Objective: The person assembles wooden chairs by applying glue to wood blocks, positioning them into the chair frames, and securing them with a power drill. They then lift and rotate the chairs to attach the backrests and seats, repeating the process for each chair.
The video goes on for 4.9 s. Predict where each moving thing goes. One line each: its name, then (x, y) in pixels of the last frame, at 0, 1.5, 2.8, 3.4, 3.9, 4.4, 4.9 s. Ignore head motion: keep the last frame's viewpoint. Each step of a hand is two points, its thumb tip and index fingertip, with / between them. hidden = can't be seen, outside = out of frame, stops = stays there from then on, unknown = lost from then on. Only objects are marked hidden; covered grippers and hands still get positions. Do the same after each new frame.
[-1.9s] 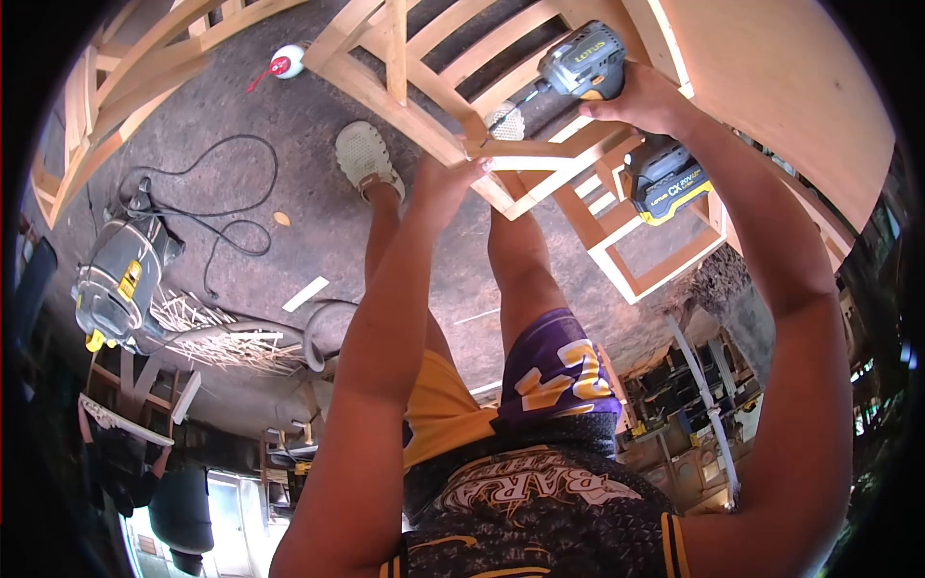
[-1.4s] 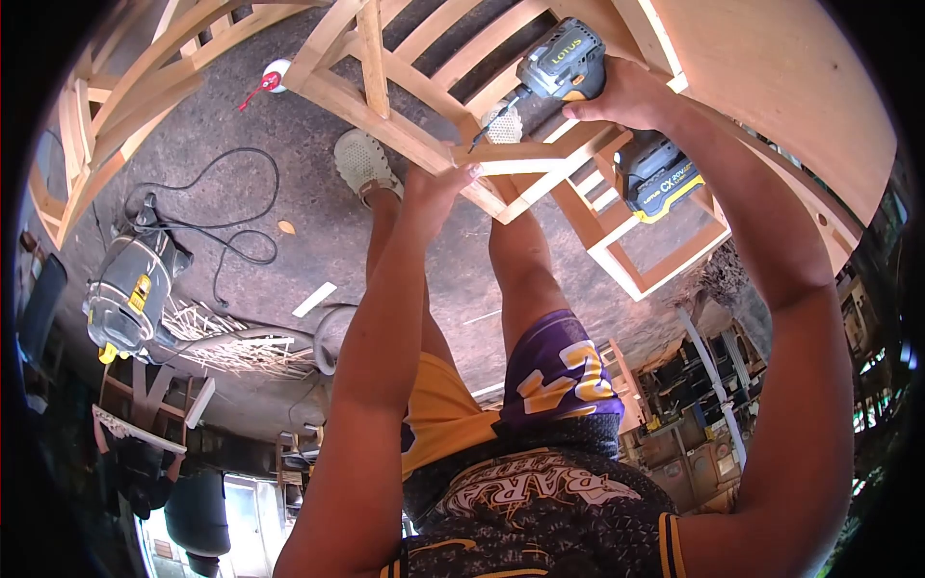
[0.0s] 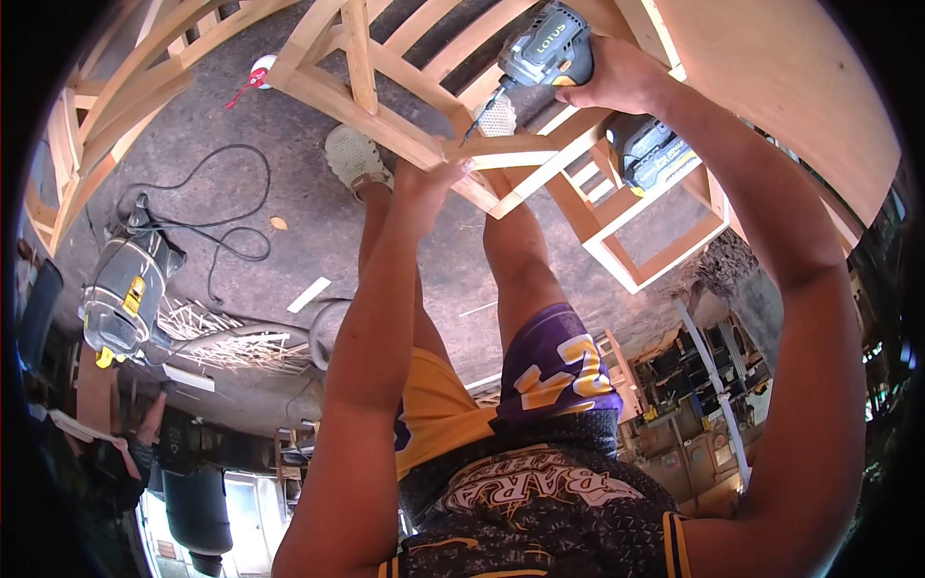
grey and yellow cordless drill: (548, 49) (541, 59) (536, 58) (575, 43) (637, 82) (678, 144) (692, 160)
left hand: (466, 160)/(453, 140) (468, 160)/(455, 138) (459, 160)/(437, 135) (476, 182)/(453, 152) (463, 177)/(449, 129) (468, 191)/(459, 144) (487, 225)/(476, 177)
right hand: (567, 96)/(581, 58) (560, 104)/(578, 65) (549, 106)/(559, 64) (570, 94)/(586, 65) (621, 133)/(629, 121) (664, 197)/(659, 169) (677, 212)/(670, 197)

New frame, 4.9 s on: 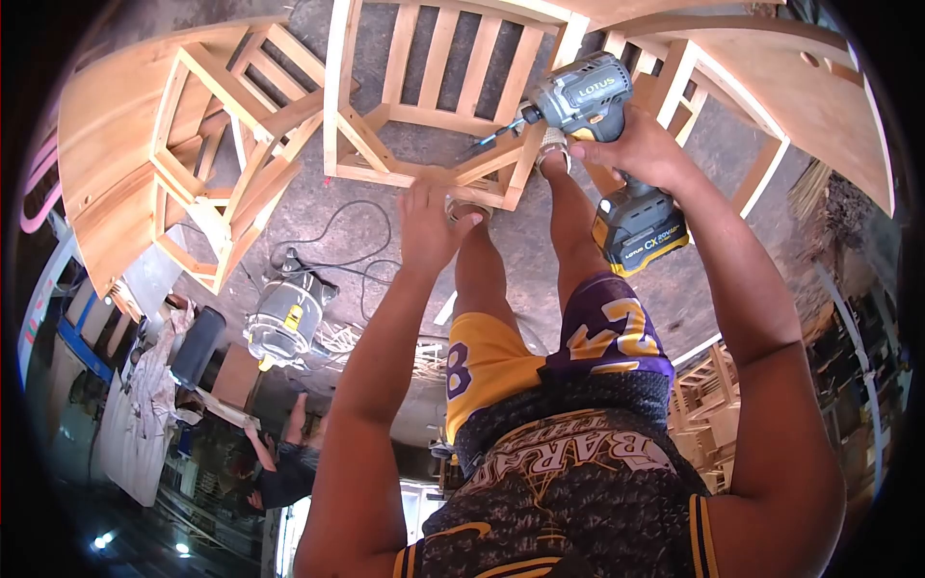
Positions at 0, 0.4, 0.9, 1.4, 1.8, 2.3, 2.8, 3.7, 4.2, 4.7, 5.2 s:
grey and yellow cordless drill: (585, 95) (594, 113) (603, 113) (596, 118) (595, 114) (599, 116) (596, 111) (625, 198) (736, 245) (718, 248) (718, 246)
left hand: (474, 218)/(452, 189) (534, 224)/(495, 182) (527, 210)/(505, 197) (541, 208)/(518, 199) (547, 211)/(513, 187) (491, 237)/(466, 191) (484, 249)/(472, 193) (512, 261)/(522, 233) (665, 121)/(648, 124) (614, 93)/(606, 92) (614, 90)/(608, 92)
right hand: (572, 152)/(605, 138) (581, 165)/(609, 148) (587, 164)/(610, 147) (585, 168)/(607, 150) (585, 160)/(607, 140) (588, 162)/(610, 144) (581, 160)/(604, 147) (597, 235)/(604, 225) (726, 255)/(714, 251) (708, 254)/(698, 249) (710, 253)/(693, 245)

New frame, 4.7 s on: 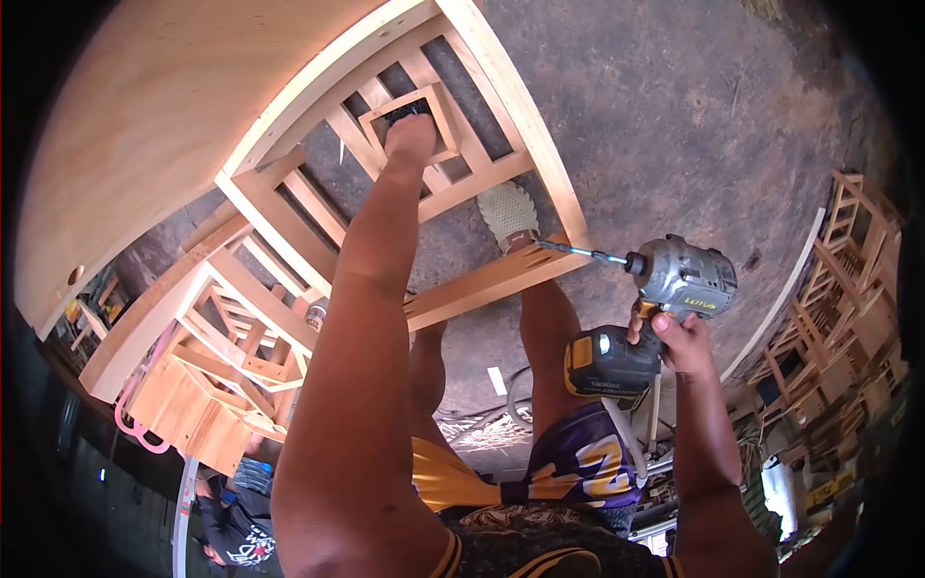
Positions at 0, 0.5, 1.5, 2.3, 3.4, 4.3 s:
grey and yellow cordless drill: (685, 280) (663, 302) outside (218, 529) (227, 374) (232, 367)
left hand: (425, 127)/(423, 131) (418, 126)/(423, 129) (311, 513)/(308, 506) (283, 499)/(280, 492) (290, 364)/(299, 361) (289, 367)/(297, 362)
right hand: (656, 320)/(643, 306) (631, 350)/(615, 320) outside (243, 556)/(240, 540) (228, 393)/(226, 364) (236, 388)/(232, 359)

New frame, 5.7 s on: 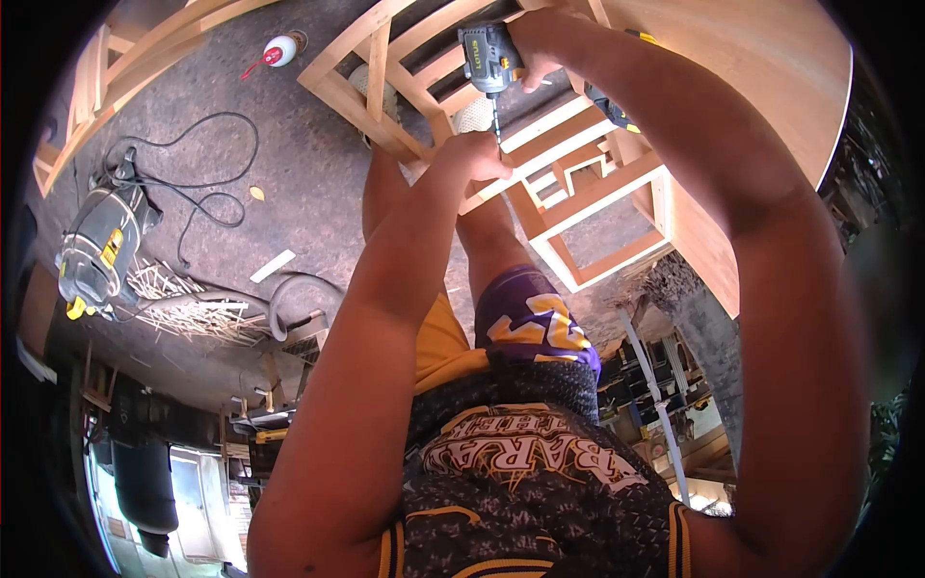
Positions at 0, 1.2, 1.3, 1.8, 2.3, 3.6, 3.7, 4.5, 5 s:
grey and yellow cordless drill: (491, 56) (497, 52) (497, 52) (504, 54) (504, 55) (517, 60) (517, 58) (489, 59) (484, 58)
left hand: (505, 176)/(485, 160) (498, 178)/(491, 156) (496, 177)/(488, 157) (505, 168)/(490, 145) (486, 202)/(489, 217) (499, 146)/(482, 135) (492, 143)/(478, 134) (488, 151)/(489, 149) (490, 154)/(488, 150)
right hand: (546, 94)/(558, 75) (569, 116)/(580, 97) (570, 116)/(581, 96) (572, 114)/(582, 92) (550, 100)/(559, 73) (545, 97)/(542, 58) (551, 92)/(544, 55) (529, 92)/(533, 62) (524, 90)/(529, 60)

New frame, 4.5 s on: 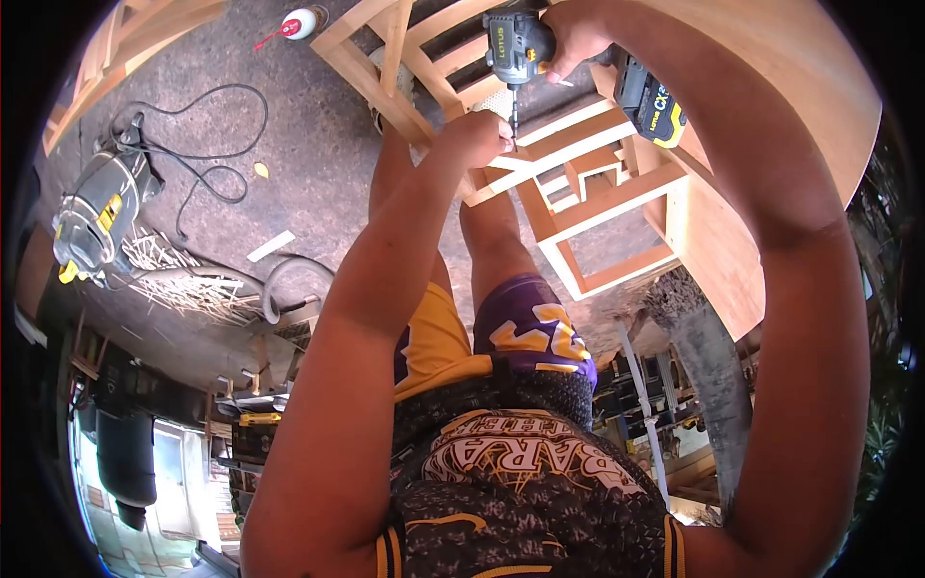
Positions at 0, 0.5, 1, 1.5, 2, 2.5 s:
left hand: (506, 144)/(506, 142) (507, 147)/(505, 143) (506, 148)/(506, 145) (506, 151)/(506, 147) (509, 148)/(505, 145) (511, 183)/(490, 146)

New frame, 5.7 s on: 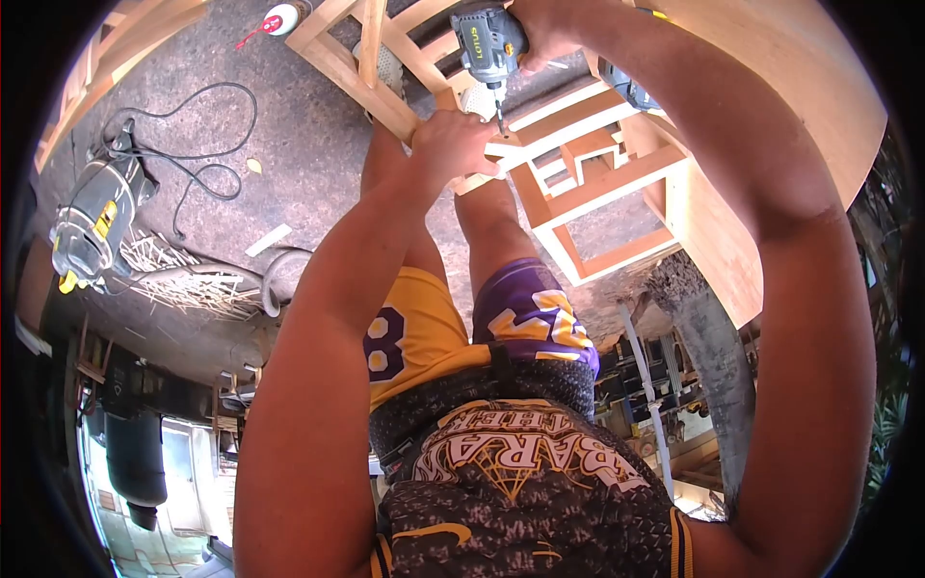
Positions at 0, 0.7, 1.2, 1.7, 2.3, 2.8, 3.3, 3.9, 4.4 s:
grey and yellow cordless drill: hidden hidden (475, 52) (483, 50) (490, 46) (653, 93) (295, 325) (157, 248) (157, 243)
white glue bottle with red nozzle: (280, 20) (280, 20) (280, 20) (280, 20) (280, 20) (280, 20) (280, 20) (272, 24) (252, 52)
left hand: (496, 171)/(495, 125) (496, 170)/(498, 123) (493, 173)/(484, 131) (492, 173)/(481, 133) (495, 172)/(495, 125) (518, 185)/(507, 152) (193, 355)/(275, 252) (134, 240)/(148, 227) (134, 223)/(153, 215)

